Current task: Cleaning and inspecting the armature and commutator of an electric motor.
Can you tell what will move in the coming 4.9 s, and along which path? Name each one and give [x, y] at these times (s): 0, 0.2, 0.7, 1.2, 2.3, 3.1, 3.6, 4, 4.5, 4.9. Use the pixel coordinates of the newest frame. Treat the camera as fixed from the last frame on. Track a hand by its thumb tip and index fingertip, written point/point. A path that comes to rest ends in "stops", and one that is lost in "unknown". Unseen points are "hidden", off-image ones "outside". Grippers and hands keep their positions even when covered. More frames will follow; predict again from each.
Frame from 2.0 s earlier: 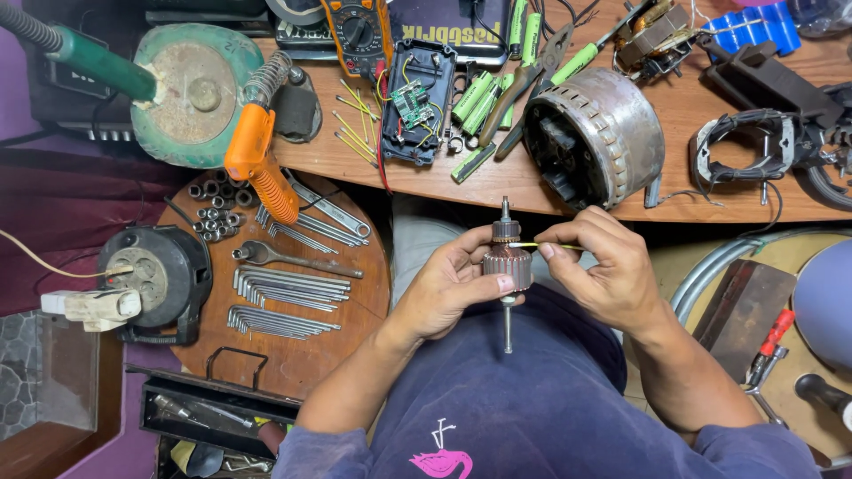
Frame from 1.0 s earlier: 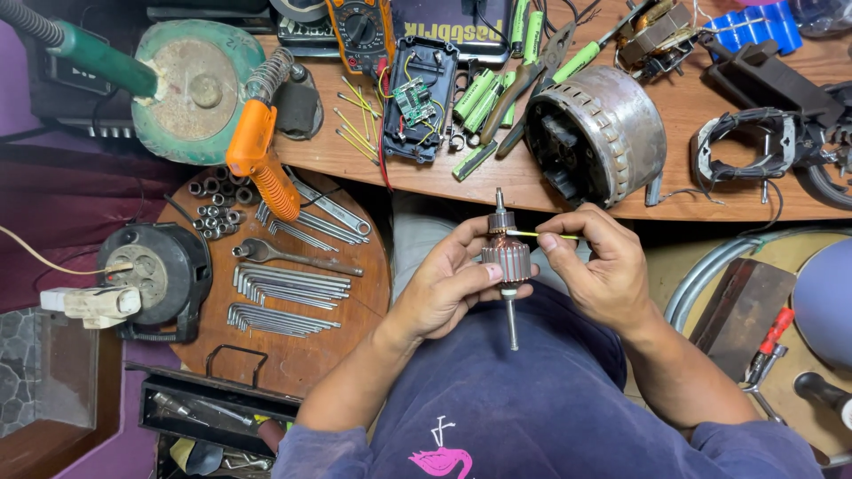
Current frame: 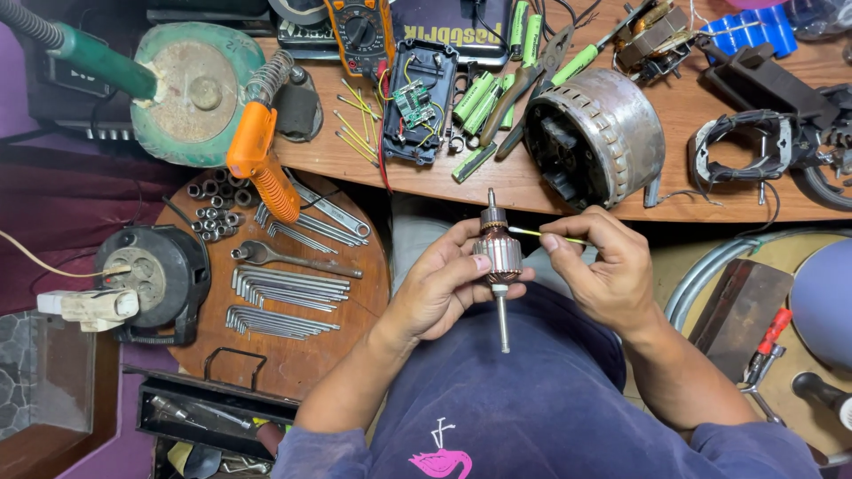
motor armature with copper windings: [498, 255] [504, 262] [500, 266] [501, 267] [488, 263] [493, 220] [489, 215] [500, 222] [511, 200] [508, 192]
yellow cotton swab: [547, 236] [540, 237] [558, 236] [558, 236] [532, 219] [523, 204] [583, 236] [579, 231] [619, 198] [592, 161]
left hand: [488, 263]/[505, 226] [494, 270]/[511, 228] [495, 280]/[507, 224] [505, 281]/[511, 225] [491, 283]/[490, 243] [501, 230]/[491, 205] [496, 228]/[500, 191] [508, 235]/[510, 195] [518, 222]/[507, 175] [520, 208]/[505, 156]
right hand: [547, 232]/[543, 229] [537, 232]/[535, 231] [555, 234]/[554, 234] [557, 233]/[556, 233] [519, 286]/[525, 227] [487, 250]/[516, 204] [579, 238]/[568, 224] [578, 233]/[569, 226] [612, 193]/[607, 197] [583, 152]/[573, 164]

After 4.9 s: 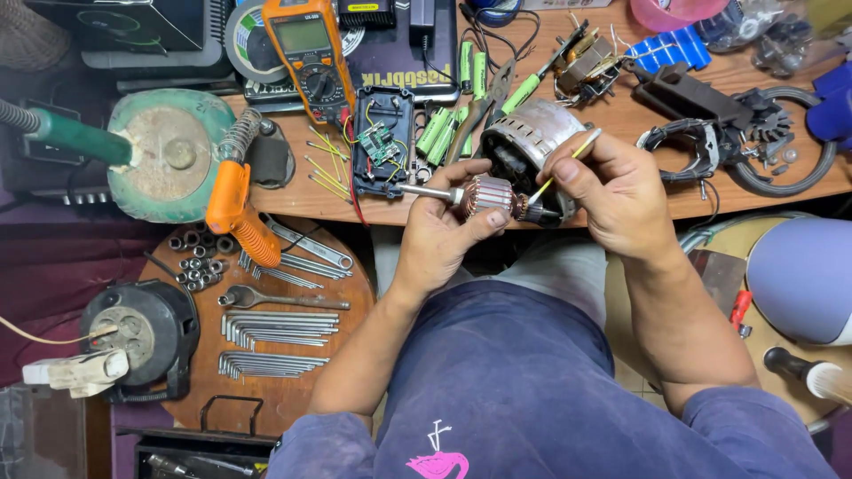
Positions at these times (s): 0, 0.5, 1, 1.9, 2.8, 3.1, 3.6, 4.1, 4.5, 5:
motor armature with copper windings: [490, 198] [441, 198] [424, 216] [420, 217] [423, 218] stops
yellow cotton swab: [564, 166] [531, 170] [449, 176] [446, 188] [449, 191] [452, 190] [457, 182] [462, 168] [457, 191] [472, 178]
left hand: [503, 213]/[485, 166] [443, 208]/[432, 170] [424, 218]/[417, 192] [415, 218]/[416, 196] [415, 211]/[420, 195] [418, 213]/[423, 198] [415, 212]/[421, 198] [419, 212]/[423, 197] [420, 211]/[426, 197] [411, 204]/[424, 189]
right hand: [556, 158]/[548, 170] [522, 164]/[520, 167] [437, 174]/[463, 177] [434, 192]/[459, 197] [436, 194]/[461, 199] [440, 192]/[465, 199] [445, 184]/[469, 196] [454, 166]/[472, 177] [444, 193]/[464, 199] [462, 173]/[464, 186]

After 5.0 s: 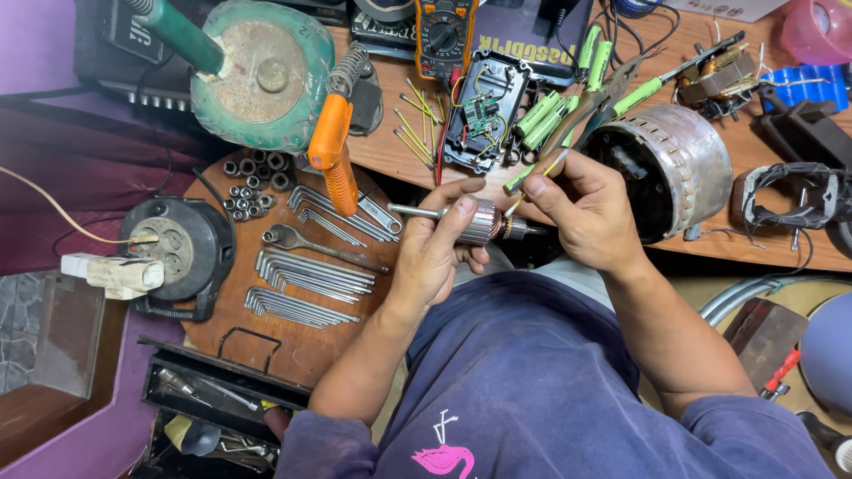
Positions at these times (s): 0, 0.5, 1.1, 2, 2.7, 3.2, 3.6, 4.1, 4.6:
yellow cotton swab: [538, 182] [535, 188] [542, 168] [526, 179] [531, 193] [522, 194] [534, 190] [518, 198] [556, 184]
left hand: [468, 199]/[480, 183] [484, 228]/[483, 190] [486, 226]/[480, 193] [486, 222]/[478, 201] [484, 220]/[480, 205] [484, 221]/[481, 207] [483, 219]/[483, 206] [484, 222]/[481, 204] [471, 218]/[463, 193]
right hand: [529, 176]/[526, 189] [522, 190]/[530, 203] [537, 165]/[541, 178] [517, 178]/[522, 180] [521, 193]/[521, 201] [513, 192]/[513, 193] [526, 189]/[522, 194] [509, 197]/[507, 201] [556, 184]/[544, 175]

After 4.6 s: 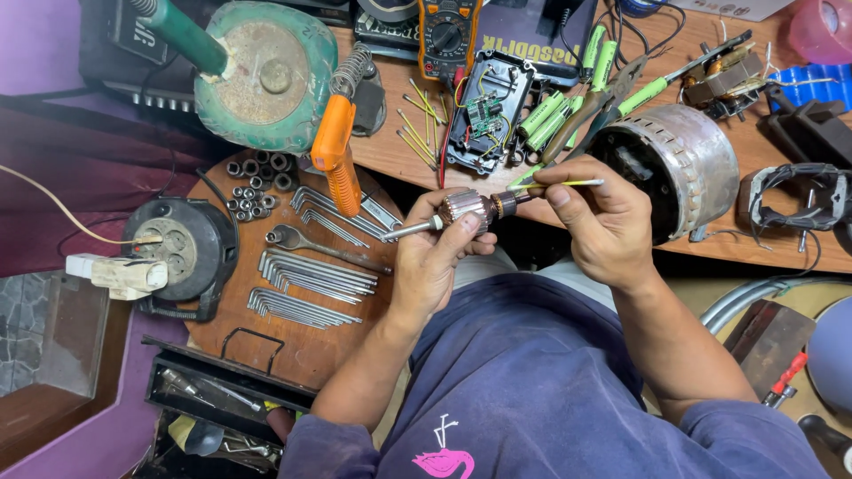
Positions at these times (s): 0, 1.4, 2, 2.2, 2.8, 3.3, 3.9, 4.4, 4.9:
motor armature with copper windings: [465, 213] [485, 227] [484, 226] [485, 227] [480, 227] stops
yellow cotton swab: [556, 185] [530, 209] [533, 212] [537, 203] [540, 195] [522, 204] [521, 216] [538, 188] [522, 211]
left hand: [472, 219]/[464, 194] [491, 244]/[490, 203] [490, 245]/[490, 202] [494, 248]/[492, 203] [487, 246]/[489, 202] [484, 249]/[490, 206] [488, 239]/[491, 210] [483, 228]/[479, 222] [486, 226]/[480, 225]
right hand: [556, 185]/[545, 175] [517, 209]/[514, 206] [520, 213]/[518, 215] [527, 202]/[521, 206] [529, 191]/[525, 196] [507, 206]/[509, 210] [504, 220]/[510, 224] [529, 184]/[525, 190] [509, 207]/[511, 212]

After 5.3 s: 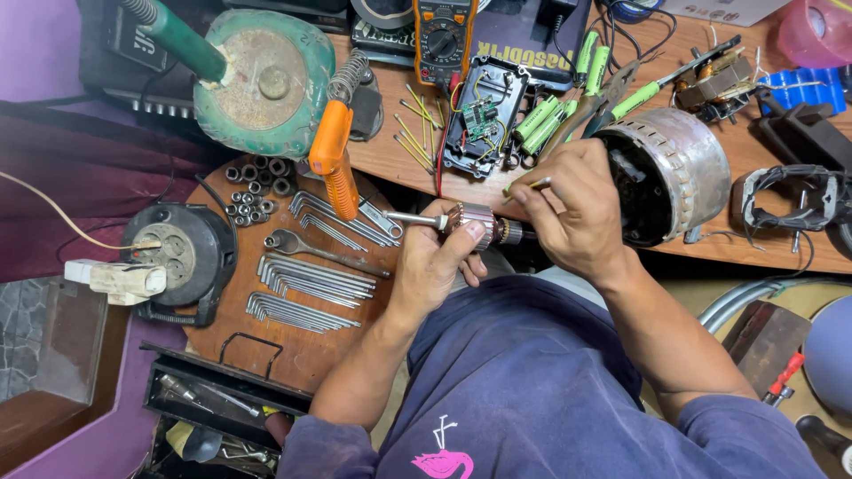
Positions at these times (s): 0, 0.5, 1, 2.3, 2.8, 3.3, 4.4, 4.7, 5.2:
yellow cotton swab: [527, 190] [534, 194] [535, 195] [526, 196] [521, 216] [533, 189] [528, 196] [524, 202] [535, 189]
left hand: [478, 225]/[473, 227] [467, 214]/[475, 212] [466, 232]/[479, 204] [482, 232]/[479, 214] [479, 229]/[477, 214] [474, 224]/[476, 214] [476, 232]/[483, 223] [478, 232]/[484, 219] [469, 226]/[478, 195]
right hand: [517, 188]/[515, 190] [529, 194]/[520, 194] [532, 197]/[520, 188] [514, 200]/[510, 193] [510, 220]/[508, 215] [520, 191]/[516, 183] [511, 205]/[511, 192] [509, 209]/[508, 197] [520, 198]/[521, 187]

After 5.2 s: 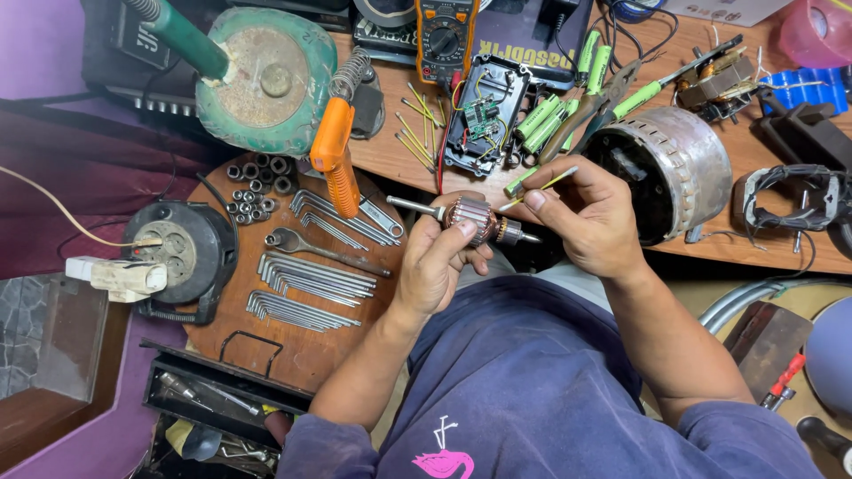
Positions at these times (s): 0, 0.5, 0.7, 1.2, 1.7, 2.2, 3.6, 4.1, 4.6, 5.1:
yellow cotton swab: [537, 190] [536, 191] [535, 194] [542, 217] [527, 202] [544, 180] [544, 187] [526, 211] [548, 194] [548, 191]
left hand: [470, 227]/[479, 196] [472, 222]/[470, 190] [472, 219]/[469, 192] [479, 220]/[468, 207] [487, 226]/[480, 215] [486, 232]/[485, 219] [484, 243]/[489, 208] [483, 238]/[487, 211] [482, 232]/[486, 217] [479, 223]/[488, 210]
right hand: [522, 199]/[522, 188] [524, 197]/[525, 186] [520, 197]/[519, 186] [526, 220]/[521, 215] [513, 200]/[515, 197] [533, 179]/[534, 182] [535, 183]/[536, 186] [509, 212]/[516, 210] [533, 193]/[534, 196] [545, 192]/[537, 188]

